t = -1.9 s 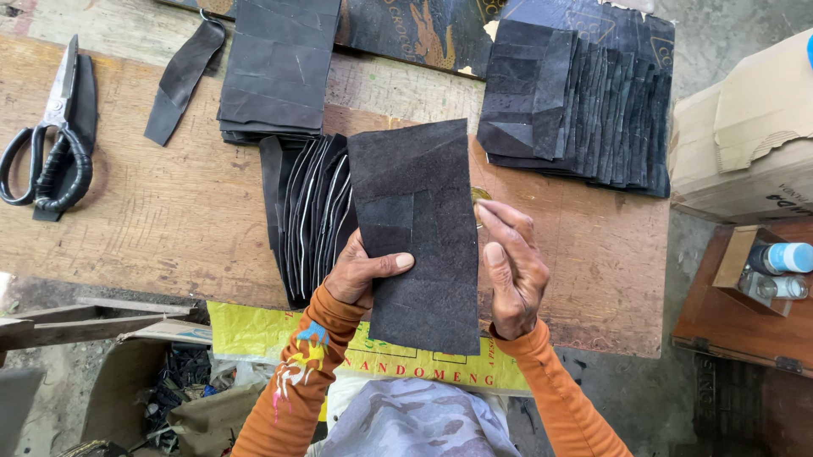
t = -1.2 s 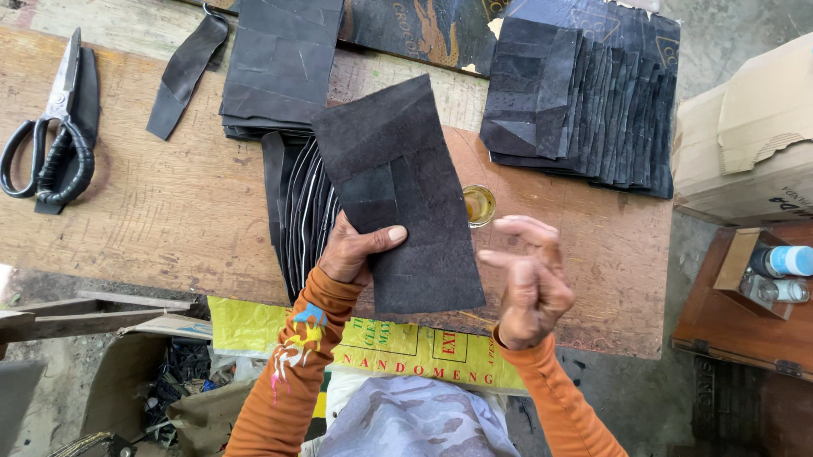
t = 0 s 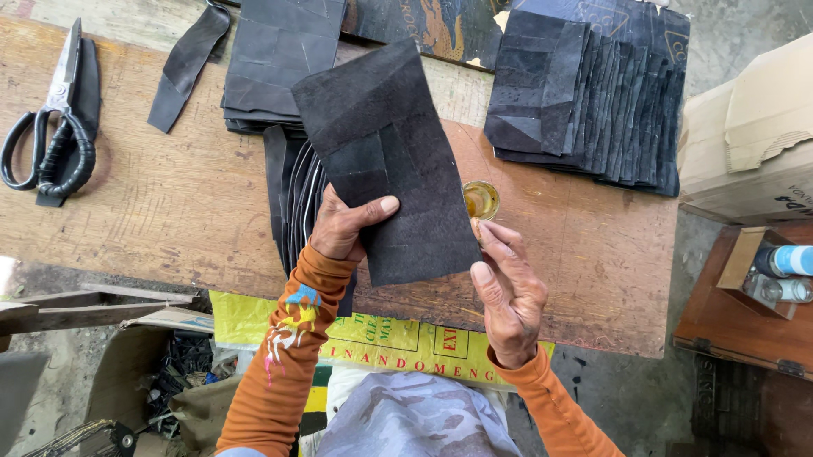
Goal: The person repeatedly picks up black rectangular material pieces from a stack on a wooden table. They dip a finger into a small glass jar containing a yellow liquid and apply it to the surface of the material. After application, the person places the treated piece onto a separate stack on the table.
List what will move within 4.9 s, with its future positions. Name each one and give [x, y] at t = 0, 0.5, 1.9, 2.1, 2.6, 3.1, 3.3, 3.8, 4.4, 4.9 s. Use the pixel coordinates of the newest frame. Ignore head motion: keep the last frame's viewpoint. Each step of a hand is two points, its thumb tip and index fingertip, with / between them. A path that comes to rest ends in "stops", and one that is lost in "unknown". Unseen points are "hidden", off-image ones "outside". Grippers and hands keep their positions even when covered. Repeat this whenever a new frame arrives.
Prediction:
black rectangular leather panel: [387, 168] [389, 169] [401, 187] [403, 197] [429, 242] [434, 262] [424, 210] [513, 51] [530, 77] [526, 76]
left hand: [389, 203]/[381, 164] [389, 201]/[379, 161] [400, 221]/[403, 178] [402, 232]/[410, 185] [417, 280]/[441, 244] [415, 285]/[441, 251] [414, 238]/[417, 190] [503, 68]/[496, 13] [525, 83]/[508, 42] [482, 83]/[472, 45]
right hand: [479, 269]/[481, 231] [475, 267]/[479, 234] [480, 242]/[473, 219] [485, 239]/[480, 211] [503, 222]/[511, 184] [520, 217]/[544, 163] [545, 266]/[559, 231] [534, 223]/[582, 186] [529, 212]/[572, 176] [504, 218]/[553, 167]

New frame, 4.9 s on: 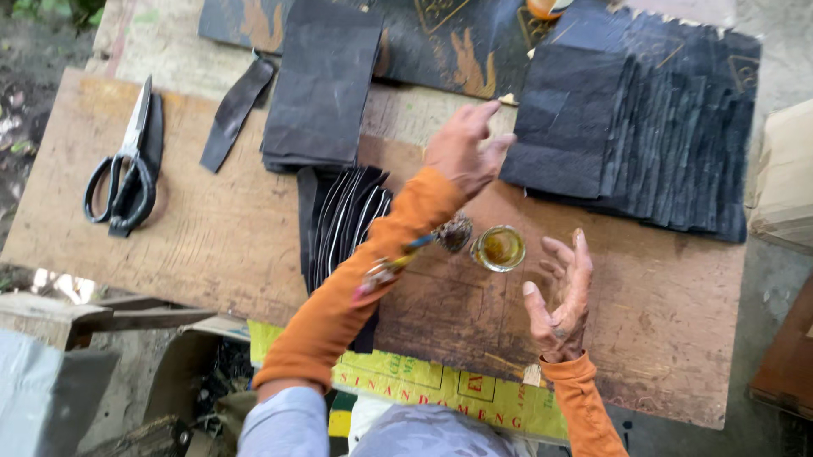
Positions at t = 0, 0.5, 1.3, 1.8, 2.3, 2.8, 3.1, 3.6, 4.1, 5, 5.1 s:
narrow black leather strip: [375, 275] [375, 275] [382, 264] [373, 267] [394, 261] [409, 302] [440, 339] [452, 353] [452, 351] stops
left hand: [502, 143]/[489, 107] [365, 286]/[356, 262] [371, 290]/[362, 262] [360, 276]/[343, 254] [378, 280]/[384, 261] [410, 310]/[401, 271] [439, 332]/[442, 265] [451, 363]/[465, 275] [451, 357]/[462, 269] [451, 349]/[463, 260] [451, 348]/[461, 259]
right hand: [524, 283]/[577, 233] [481, 283]/[510, 220] [512, 280]/[497, 255] [506, 287]/[503, 268] [503, 289]/[497, 270] [495, 283]/[501, 271] [493, 296]/[510, 263] [486, 305]/[505, 257] [478, 319]/[489, 279] [471, 328]/[484, 282] [469, 329]/[482, 289]

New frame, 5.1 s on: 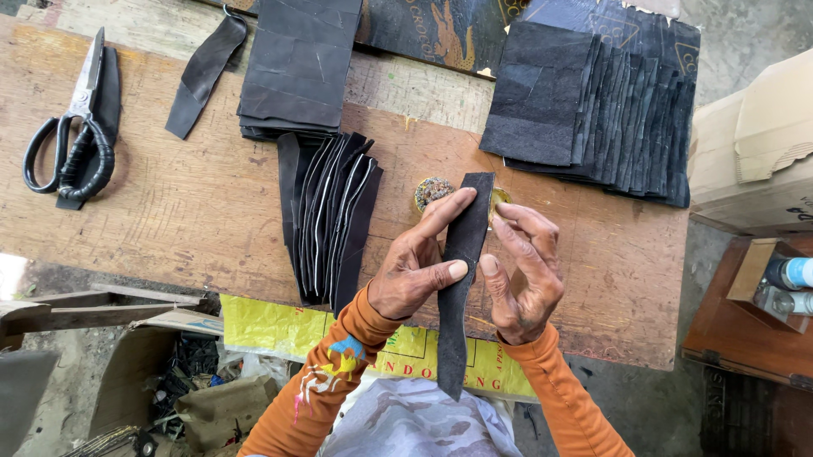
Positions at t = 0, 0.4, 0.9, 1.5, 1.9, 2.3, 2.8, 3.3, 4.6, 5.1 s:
narrow black leather strip: [457, 281] [456, 272] [454, 272] [454, 292] [444, 271] [416, 243] [411, 237] [417, 226] [453, 218] [456, 227]
left hand: [464, 275]/[469, 195] [463, 267]/[464, 188] [459, 260]/[459, 186] [462, 281]/[475, 202] [447, 252]/[447, 180] [417, 232]/[419, 196] [410, 235]/[410, 194] [415, 242]/[411, 191] [458, 258]/[450, 176] [457, 271]/[453, 183]
right hand: [480, 257]/[493, 218] [482, 265]/[483, 235] [485, 276]/[483, 235] [511, 238]/[516, 184] [495, 273]/[486, 227] [464, 234]/[503, 163] [479, 244]/[477, 216] [501, 240]/[491, 220] [475, 267]/[474, 241] [474, 283]/[479, 239]

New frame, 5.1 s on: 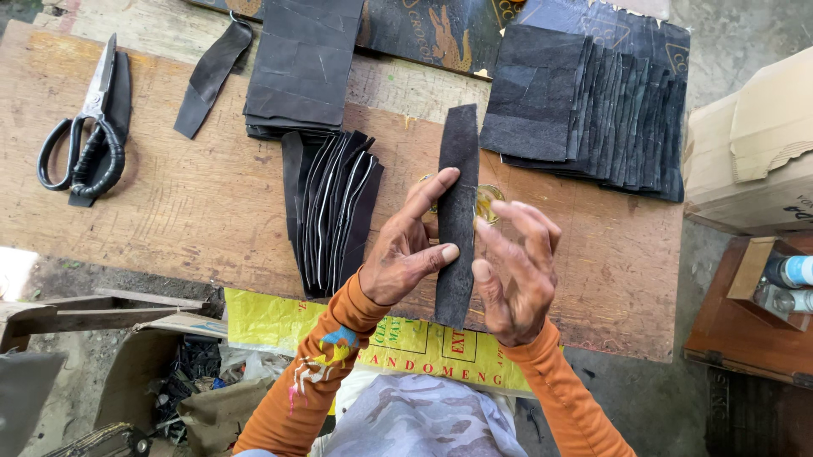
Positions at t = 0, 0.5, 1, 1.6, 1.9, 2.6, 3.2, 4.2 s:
narrow black leather strip: [457, 213] [454, 236] [467, 239] [472, 236] [457, 203] [451, 165] [408, 164] [441, 136]
left hand: [459, 255]/[455, 171] [459, 276]/[453, 185] [468, 275]/[460, 185] [472, 277]/[467, 189] [462, 246]/[449, 162] [458, 208]/[439, 127] [410, 204]/[404, 156] [452, 210]/[437, 134]
right hand: [475, 264]/[480, 223] [476, 277]/[479, 242] [500, 298]/[493, 267] [518, 265]/[505, 205] [500, 278]/[483, 227] [494, 252]/[479, 213] [493, 241]/[478, 209] [488, 217]/[492, 186]

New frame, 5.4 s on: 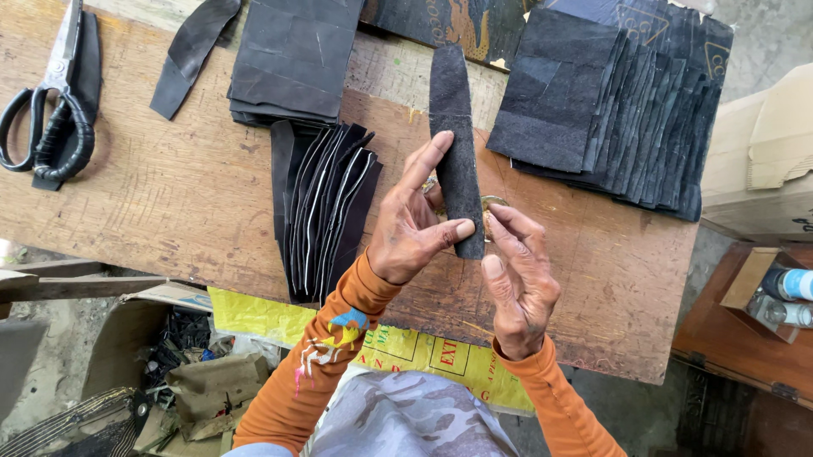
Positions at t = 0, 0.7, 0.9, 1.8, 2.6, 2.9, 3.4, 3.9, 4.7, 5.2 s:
narrow black leather strip: [455, 152] [453, 157] [487, 180] [597, 115] [584, 97] stops
black patchwork leather panel: [295, 48] [295, 48] [295, 48] [295, 48] [295, 48] [295, 48] [308, 20] [310, 0] outside outside
left hand: [471, 224]/[445, 132] [468, 221]/[445, 137] [486, 256]/[476, 159] [584, 135]/[606, 79] [471, 104]/[478, 64] [331, 107]/[331, 76] [292, 84]/[301, 54] [248, 28]/[252, 22] [308, 24]/[311, 17] [291, 49]/[295, 28]
right hand: [490, 261]/[490, 224] [505, 297]/[487, 255] [514, 252]/[505, 195] [593, 228]/[617, 202] [484, 234]/[549, 181] [480, 222]/[540, 154] [482, 232]/[496, 188] [497, 234]/[487, 207] [497, 226]/[487, 198] [492, 228]/[482, 199]

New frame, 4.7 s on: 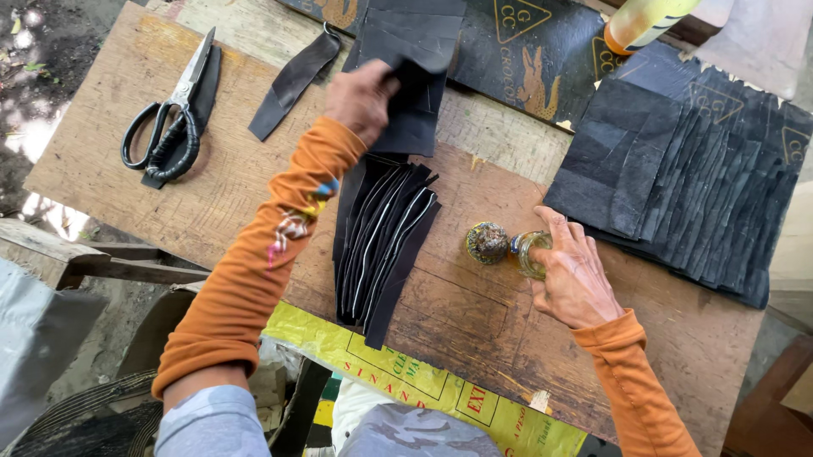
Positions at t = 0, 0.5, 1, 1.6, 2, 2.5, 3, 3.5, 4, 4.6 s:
black patchwork leather panel: [409, 51] [406, 60] [400, 92] [394, 129] [396, 114] [457, 290] [484, 346] [483, 343] [484, 342] [488, 339]
left hand: [393, 86]/[396, 80] [374, 105]/[382, 89] unknown
right hand: [541, 288]/[534, 259] [536, 289]/[529, 259] [542, 290]/[553, 262] [544, 294]/[544, 272] [532, 297]/[537, 275] [537, 287]/[555, 276] [579, 300]/[593, 261] [575, 308]/[582, 274] [574, 313]/[592, 265] [579, 314]/[598, 264]

